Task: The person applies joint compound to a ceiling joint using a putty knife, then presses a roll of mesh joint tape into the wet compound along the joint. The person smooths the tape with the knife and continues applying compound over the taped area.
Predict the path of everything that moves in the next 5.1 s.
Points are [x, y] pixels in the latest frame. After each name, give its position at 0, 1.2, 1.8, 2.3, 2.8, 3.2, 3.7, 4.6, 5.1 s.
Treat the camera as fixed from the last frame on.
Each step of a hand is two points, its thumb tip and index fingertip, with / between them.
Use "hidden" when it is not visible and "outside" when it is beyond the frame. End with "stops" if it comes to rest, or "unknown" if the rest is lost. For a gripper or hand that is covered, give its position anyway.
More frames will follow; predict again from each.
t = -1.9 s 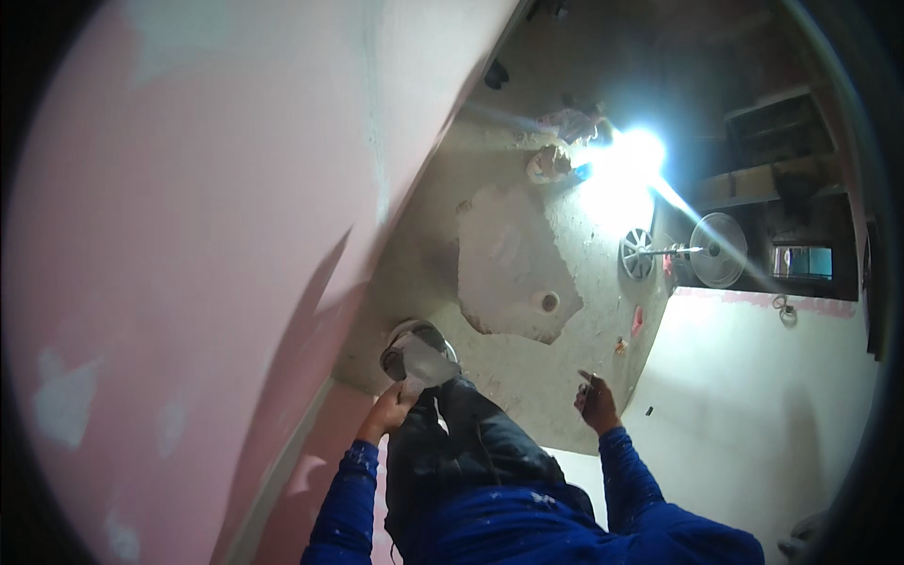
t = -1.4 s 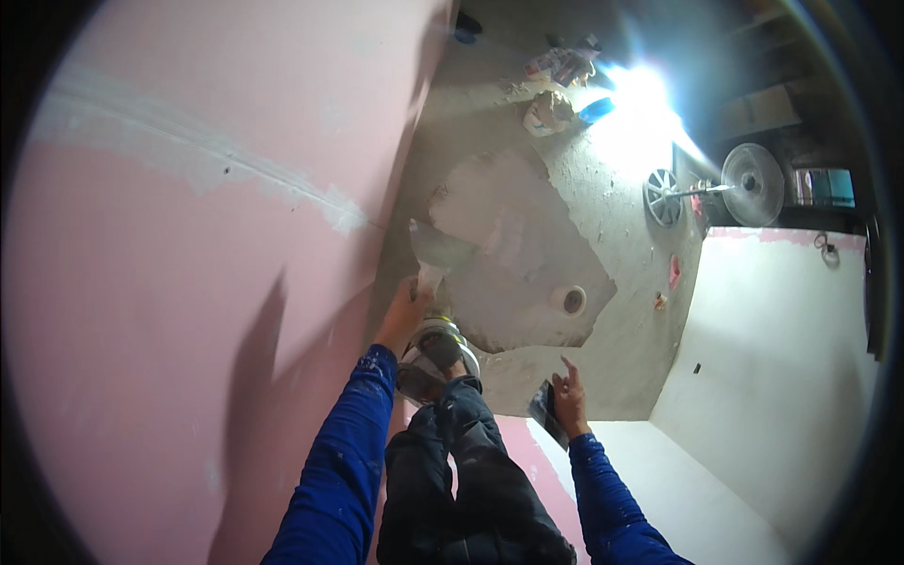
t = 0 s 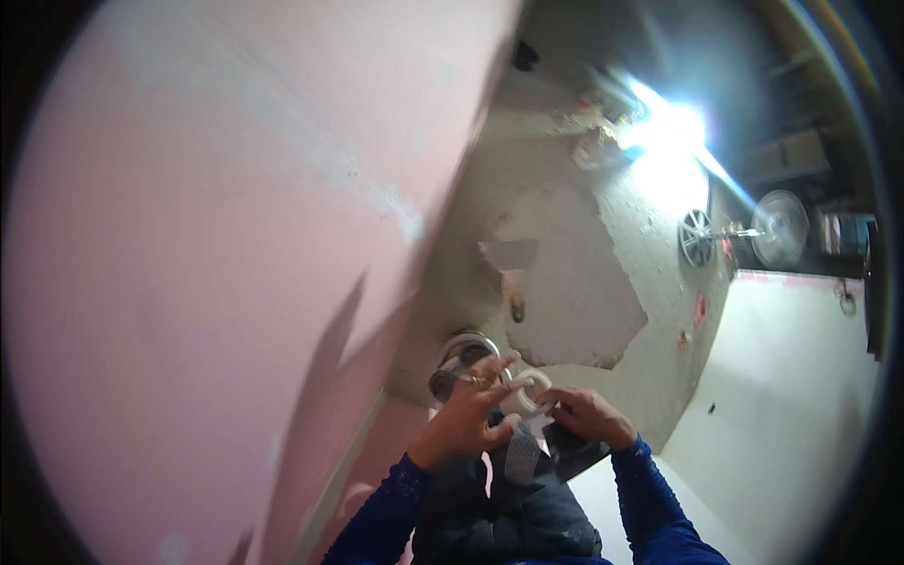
left hand: [515, 413]/[520, 372] outside unknown
right hand: [553, 411]/[539, 396] [294, 484]/[287, 459] unknown

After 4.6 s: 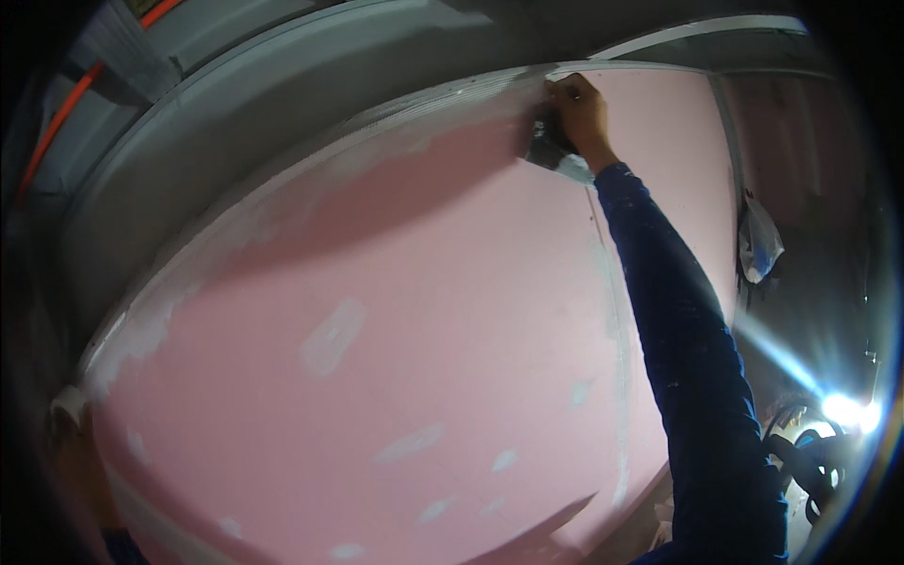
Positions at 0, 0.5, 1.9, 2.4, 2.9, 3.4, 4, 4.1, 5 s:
dark rectangular metal scraper: [555, 147] [568, 139] [584, 136] [585, 139] [587, 138] [584, 139] [555, 150] [553, 149] [568, 174]
roll of white mesh joint tape: [68, 410] [98, 417] [115, 432] [113, 432] [116, 444] [117, 433] [105, 444] [105, 440] [109, 438]
left hand: [71, 428]/[70, 399] [92, 409]/[82, 411] [120, 385]/[89, 400] [123, 394]/[83, 403] [104, 404]/[98, 425] [114, 380]/[88, 399] [93, 400]/[86, 398] [94, 397]/[86, 400] [101, 387]/[86, 400]
right hand: [546, 82]/[555, 87] [568, 79]/[572, 85] [588, 91]/[579, 78] [588, 93]/[580, 79] [592, 88]/[584, 81] [585, 87]/[579, 94] [558, 90]/[569, 97] [555, 89]/[569, 96] [556, 98]/[560, 90]

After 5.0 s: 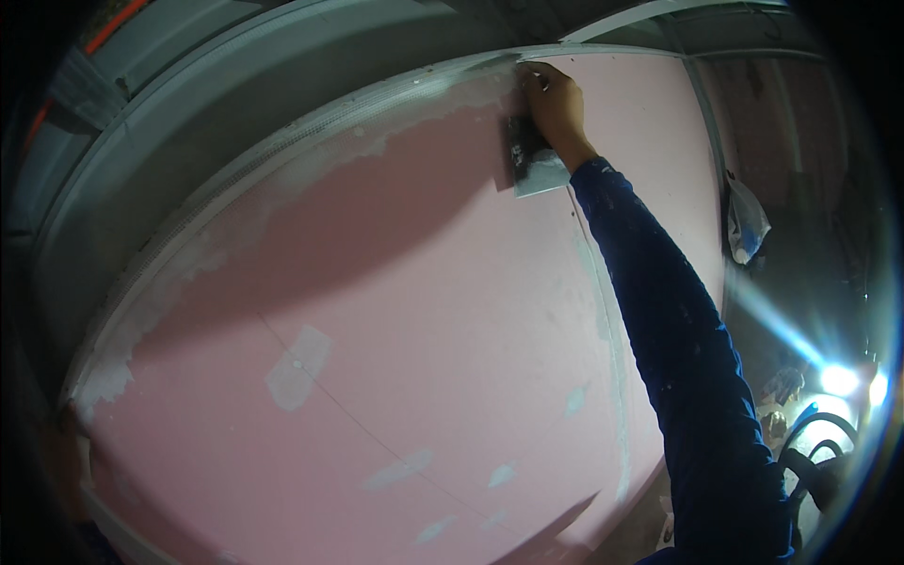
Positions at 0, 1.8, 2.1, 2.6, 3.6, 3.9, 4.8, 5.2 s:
dark rectangular metal scraper: [535, 157] hidden [529, 479] [328, 233] [406, 168] [401, 179] [399, 163] [435, 171]
roll of white mesh joint tape: [83, 460] [85, 450] [86, 447] [90, 446] [91, 444] [92, 448] [90, 428] [93, 446]
left hand: [71, 411]/[60, 423] [67, 402]/[62, 426] [74, 402]/[65, 420] [74, 394]/[67, 423] [69, 414]/[72, 393] [70, 410]/[71, 392] [69, 395]/[68, 388] [76, 412]/[70, 431]
right hand: [515, 71]/[522, 63] [602, 533]/[597, 544] [540, 464]/[522, 448] [328, 200]/[344, 201] [411, 133]/[423, 140] [407, 143]/[413, 150] [405, 131]/[402, 122] [424, 116]/[415, 130]

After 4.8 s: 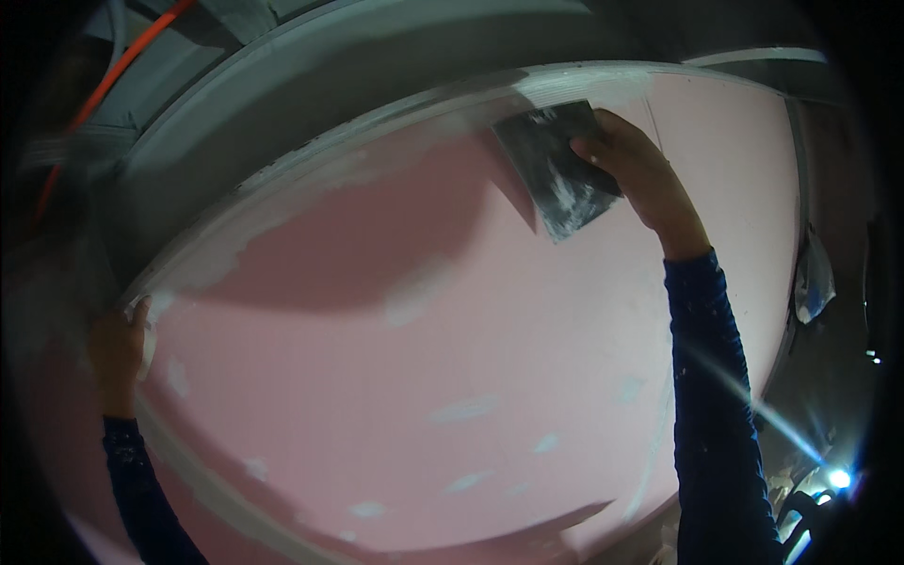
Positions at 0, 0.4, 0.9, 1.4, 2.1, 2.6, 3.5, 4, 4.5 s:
dark rectangular metal scraper: [559, 167] [586, 182] [565, 189] [546, 173] [556, 164] [567, 163] [566, 160] [569, 156] [577, 143]
roll of white mesh joint tape: [145, 347] [146, 367] [131, 405] [125, 461] [139, 351] [146, 351] [141, 355] [130, 345] [132, 344]
left hand: [130, 312]/[129, 305] [136, 331]/[122, 348] [107, 400]/[108, 372] [99, 463]/[86, 436] [136, 303]/[114, 332] [141, 294]/[121, 329] [134, 297]/[117, 324] [119, 304]/[115, 306] [116, 314]/[119, 294]
right hand: [575, 140]/[566, 129] [588, 130]/[572, 138] [543, 114]/[553, 130] [517, 106]/[537, 119] [518, 94]/[553, 118] [532, 91]/[564, 113] [527, 91]/[561, 111] [532, 89]/[562, 89] [540, 80]/[555, 49]

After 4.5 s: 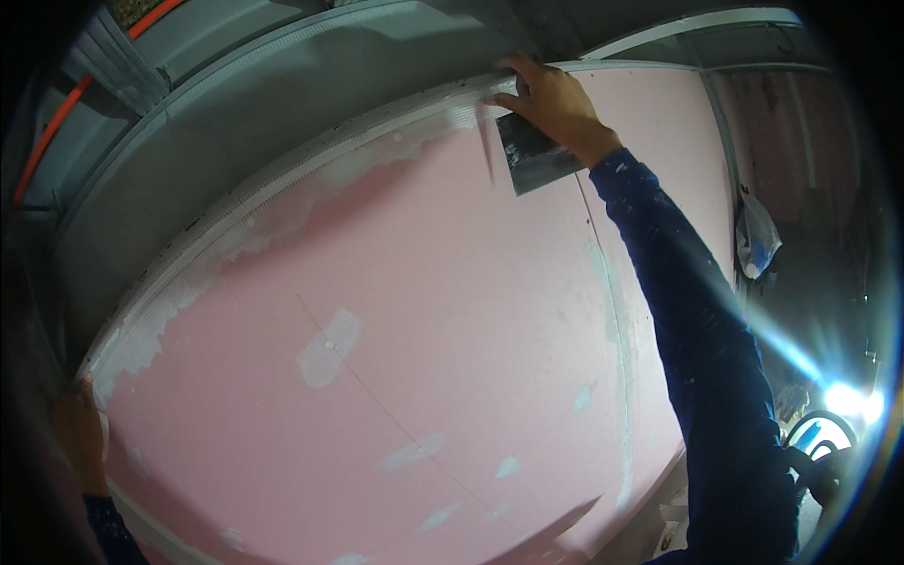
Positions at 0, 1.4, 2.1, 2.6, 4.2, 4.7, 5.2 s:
dark rectangular metal scraper: [537, 153] [561, 144] [561, 179] [566, 161] [502, 174] [501, 181] [499, 181]
right hand: [497, 95]/[508, 64] [540, 84]/[557, 103] [534, 117]/[525, 92] [561, 109]/[552, 96] [440, 124]/[490, 132] [448, 117]/[486, 132] [446, 126]/[482, 131]

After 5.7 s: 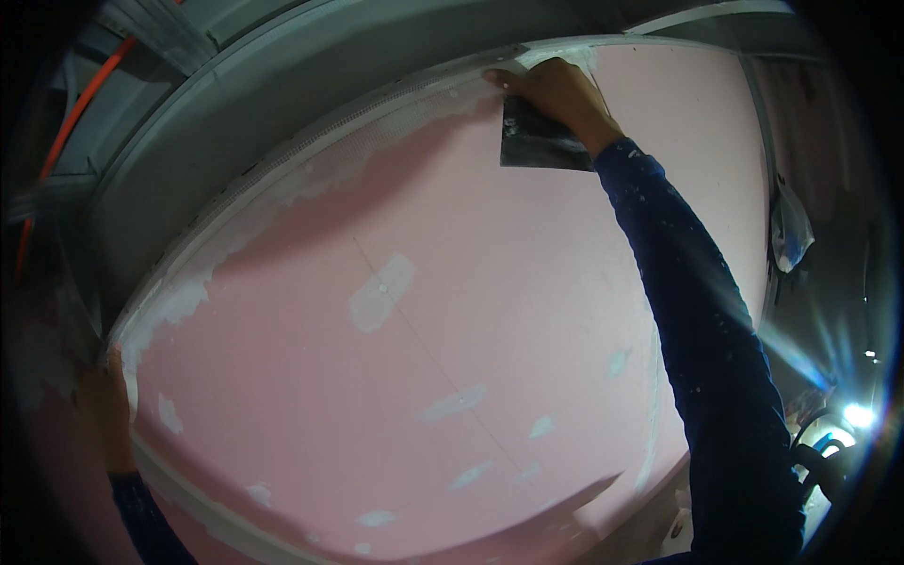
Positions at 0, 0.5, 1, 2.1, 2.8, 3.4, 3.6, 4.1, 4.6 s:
dark rectangular metal scraper: [540, 137] [542, 128] [545, 136] [584, 123] [578, 133] [386, 298] [425, 258] [544, 176] [550, 156]
roll of white mesh joint tape: [129, 393] [135, 387] [134, 386] [144, 381] [145, 379] [140, 391] stops
left hand: [112, 363]/[102, 351] [116, 342]/[108, 371] [128, 341]/[113, 369] [132, 327]/[122, 371] [136, 326]/[122, 363] [130, 331]/[115, 365] stops
right hand: [487, 76]/[529, 97] [482, 79]/[533, 91] [492, 79]/[537, 94] [562, 76]/[532, 60] [564, 78]/[534, 61] [294, 253]/[255, 214] [325, 212]/[293, 172] [460, 134]/[433, 95] [484, 113]/[462, 84]

